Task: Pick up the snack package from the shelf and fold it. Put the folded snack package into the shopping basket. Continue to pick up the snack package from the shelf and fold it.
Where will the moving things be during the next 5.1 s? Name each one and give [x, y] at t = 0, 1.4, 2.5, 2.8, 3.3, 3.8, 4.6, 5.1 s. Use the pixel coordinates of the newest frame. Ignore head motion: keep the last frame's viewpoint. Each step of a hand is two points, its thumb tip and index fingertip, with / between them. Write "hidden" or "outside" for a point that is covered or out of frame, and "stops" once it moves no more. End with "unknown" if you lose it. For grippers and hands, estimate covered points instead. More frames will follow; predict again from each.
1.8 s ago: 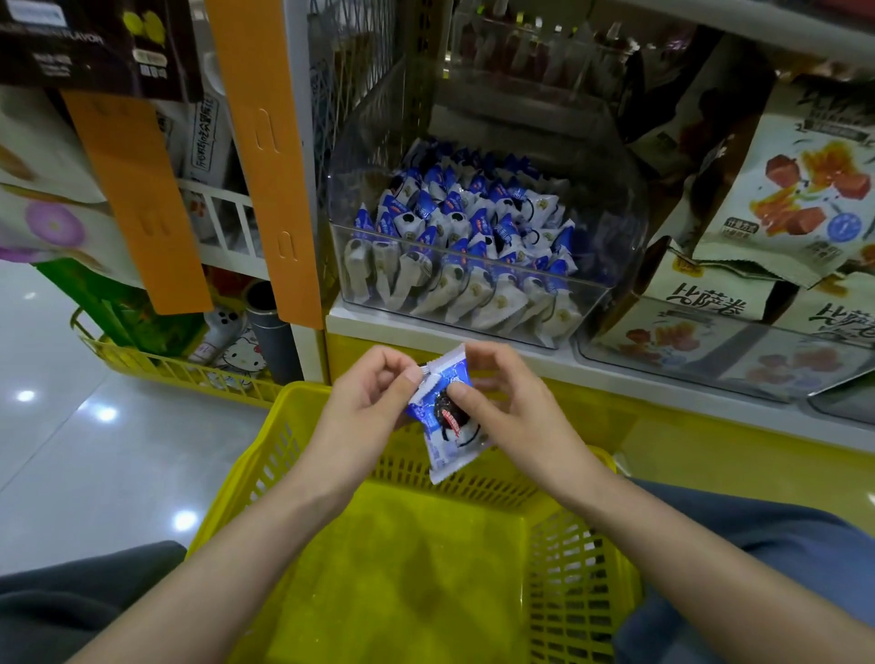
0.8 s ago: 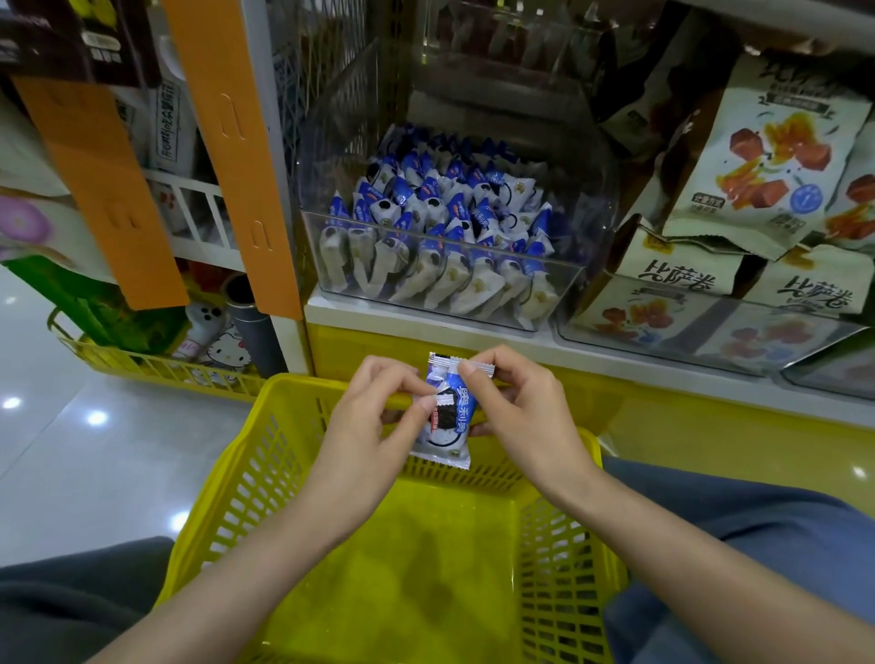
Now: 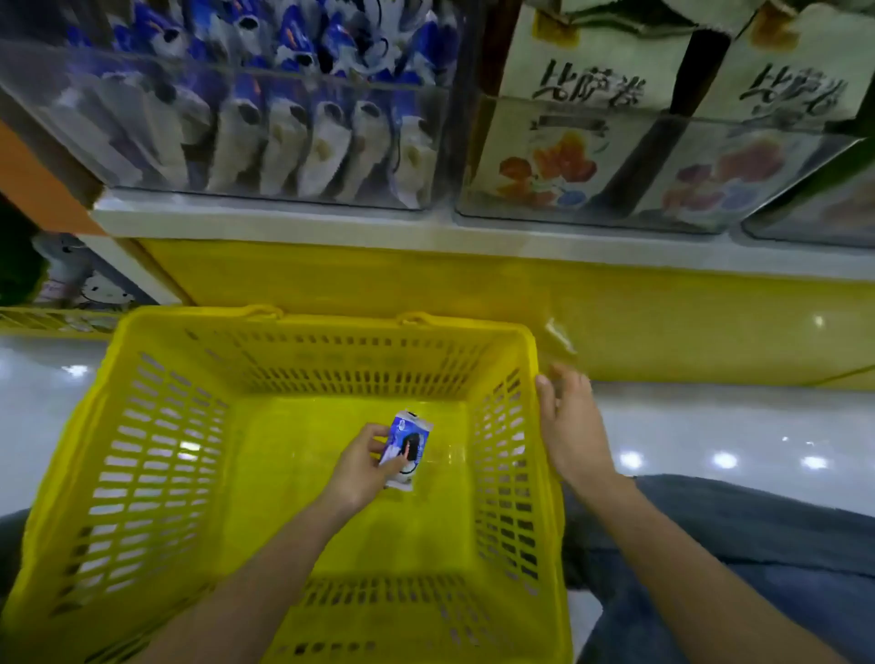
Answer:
blue and white cookie packet: [405, 449] [359, 490] stops
blue and white cookie packet: [135, 101] [135, 101] outside [59, 267] [224, 359] [263, 277] [266, 327] [261, 363]
left hand: [406, 462]/[396, 439] [25, 93]/[25, 12] outside [15, 198]/[100, 192] [196, 289]/[180, 313] [251, 320]/[257, 297] [213, 278]/[215, 283] [226, 285]/[222, 306]
right hand: [539, 380]/[542, 372] [187, 25]/outside outside [3, 149]/outside [205, 295]/[192, 301] [289, 217]/[283, 236] [249, 305]/[260, 279] [208, 301]/[228, 307]

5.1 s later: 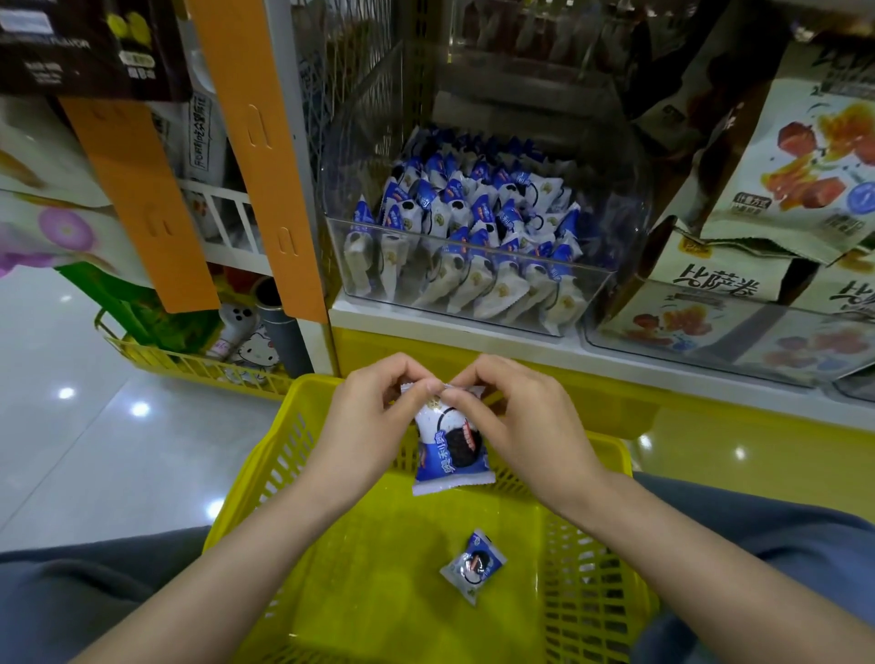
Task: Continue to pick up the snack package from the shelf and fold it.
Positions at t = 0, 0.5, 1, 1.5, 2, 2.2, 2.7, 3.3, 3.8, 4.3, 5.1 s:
blue and white cookie packet: [450, 438] [452, 365] [457, 376] [463, 386] [457, 410] [463, 419] [439, 438] [413, 396] [426, 374] [367, 316] [346, 307]
blue and white cookie packet: [444, 272] [444, 272] [444, 272] [444, 272] [444, 272] [444, 272] [444, 272] [444, 272] [444, 272] [444, 272] [448, 233]
left hand: [439, 378]/[443, 393] [419, 346]/[455, 372] [445, 379]/[438, 347] [441, 390]/[447, 354] [433, 393]/[424, 394] [454, 402]/[445, 379] [412, 400]/[402, 432] [385, 374]/[409, 365] [428, 387]/[426, 363] [373, 318]/[369, 288] [352, 304]/[351, 281]
right hand: [437, 389]/[447, 395] [458, 389]/[457, 385] [467, 369]/[451, 357] [457, 379]/[466, 380] [442, 410]/[466, 403] [446, 425]/[468, 408] [432, 445]/[436, 420] [443, 391]/[458, 350] [455, 391]/[448, 389] [479, 189]/[465, 175] [463, 198]/[469, 185]

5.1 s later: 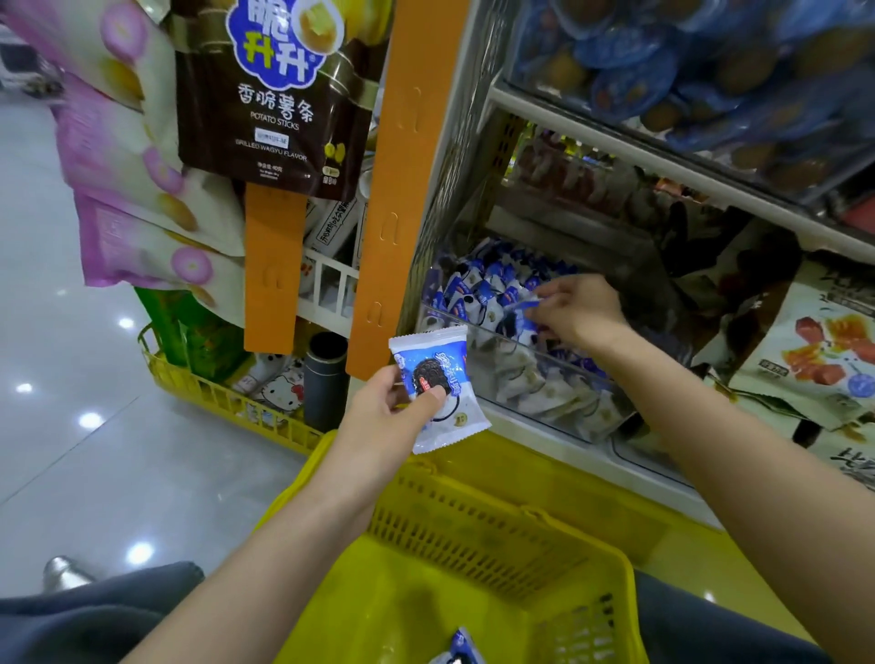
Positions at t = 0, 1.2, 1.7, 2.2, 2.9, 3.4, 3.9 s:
blue and white cookie packet: [439, 387] [523, 272] [499, 334] [481, 356] stops
blue and white cookie packet: [514, 335] [417, 406] [400, 392] [399, 394] [450, 431] [486, 495] [482, 500]
left hand: [443, 385]/[441, 364] [439, 381]/[438, 367] [423, 364]/[422, 348] [422, 364]/[415, 346] [445, 390]/[461, 381] [488, 465]/[497, 459] [484, 458]/[478, 472]
right hand: [526, 308]/[532, 298] [544, 250]/[543, 263] [503, 325]/[519, 329] [468, 323]/[479, 337] [508, 327]/[494, 333] [493, 459]/[480, 462] [498, 457]/[496, 471]

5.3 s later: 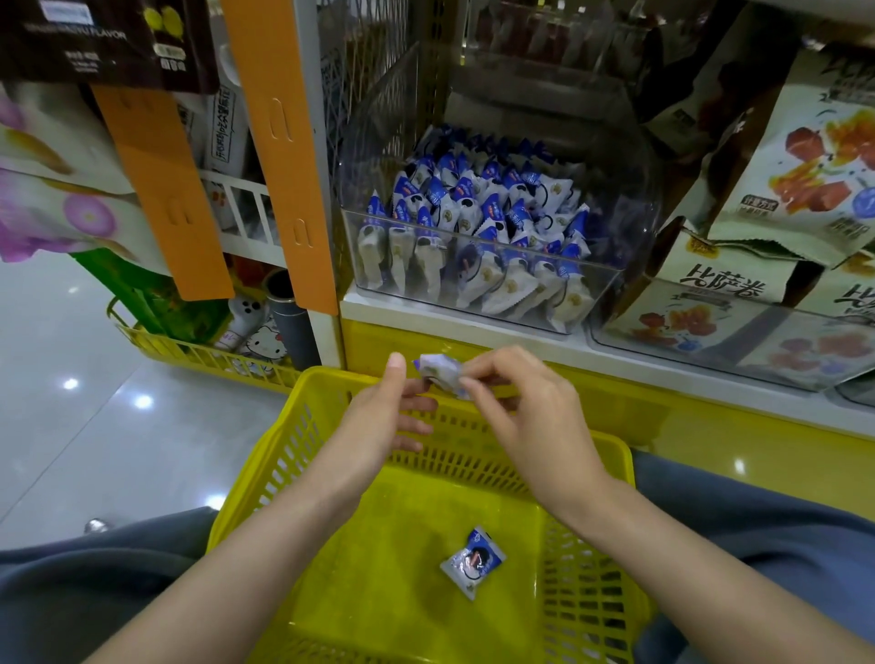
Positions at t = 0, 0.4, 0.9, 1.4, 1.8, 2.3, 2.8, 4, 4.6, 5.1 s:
blue and white cookie packet: [444, 374] [431, 392] [448, 404] [448, 434] [438, 441] [451, 425] [454, 407] [442, 384] [400, 347] [386, 324]
left hand: [399, 353]/[437, 384] [419, 385]/[429, 381] [459, 409]/[442, 396] [431, 411]/[439, 406] [433, 409]/[427, 429] [435, 397]/[448, 414] [453, 397]/[462, 400] [454, 400]/[440, 389] [414, 351]/[404, 329] [384, 309]/[384, 298]
right hand: [460, 379]/[460, 379] [450, 399]/[459, 385] [449, 408]/[447, 411] [434, 446]/[447, 409] [427, 452]/[436, 414] [417, 451]/[448, 387] [463, 360]/[461, 374] [472, 351]/[473, 355] [413, 383]/[423, 355] [479, 223]/[490, 219]

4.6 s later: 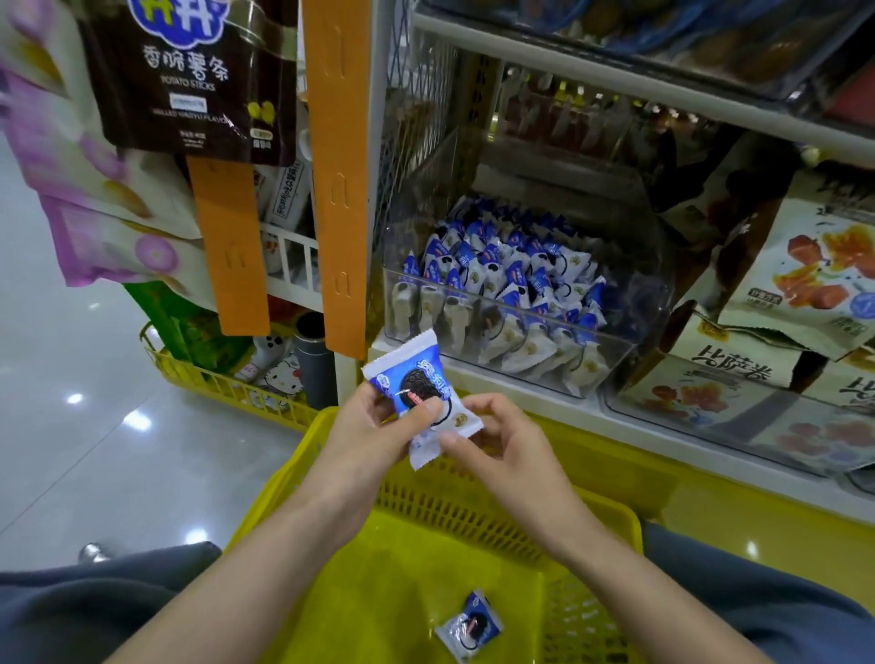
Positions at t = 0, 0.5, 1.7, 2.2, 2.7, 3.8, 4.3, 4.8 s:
blue and white cookie packet: [422, 397] [399, 371] [392, 402] [496, 273] [479, 314] [486, 324] stops
blue and white cookie packet: [503, 331] [502, 327] [444, 368] [376, 367] [384, 362] [438, 472] [438, 493] [446, 454]
left hand: [439, 404]/[430, 381] [416, 363]/[416, 352] [446, 393]/[449, 352] [397, 341]/[398, 325] [406, 336]/[400, 324] [454, 439]/[449, 432] [438, 429]/[438, 457] [415, 426]/[433, 431]
right hand: [436, 435]/[448, 409] [504, 288]/[513, 284] [427, 343]/[414, 351] [509, 245]/[521, 266] [473, 286]/[503, 286] [444, 431]/[445, 440] [444, 455]/[445, 459] [458, 481]/[452, 472]

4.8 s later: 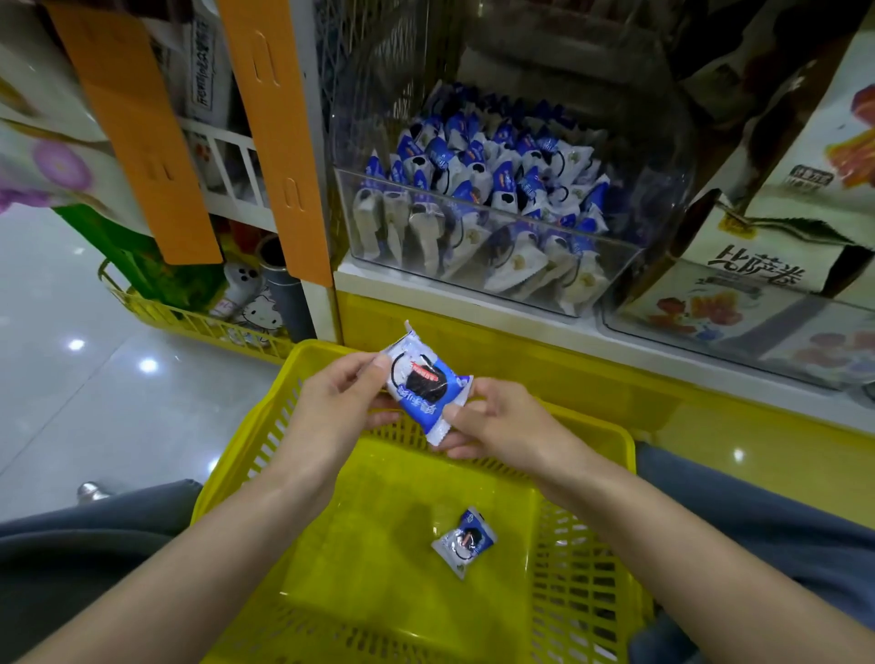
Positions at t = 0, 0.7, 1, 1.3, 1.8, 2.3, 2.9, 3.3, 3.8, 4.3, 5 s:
blue and white cookie packet: [424, 383] [432, 427] [427, 430] [450, 363] [412, 344] [445, 351] [432, 383] [427, 399] [426, 379] [450, 383] [431, 285]
left hand: [387, 355]/[408, 360] [429, 379]/[435, 395] [426, 369]/[417, 403] [406, 365]/[412, 361] [405, 347]/[420, 340] [458, 385]/[436, 338] [421, 360]/[419, 349] [418, 360]/[406, 377] [425, 354]/[432, 369] [436, 339]/[447, 365] [427, 280]/[440, 280]
right hand: [438, 411]/[431, 402] [439, 371]/[445, 400] [425, 387]/[427, 390] [477, 336]/[475, 346] [432, 373]/[435, 341] [450, 343]/[442, 344] [421, 387]/[421, 348] [416, 404]/[415, 356] [413, 393]/[446, 332] [456, 334]/[457, 354] [450, 312]/[447, 293]

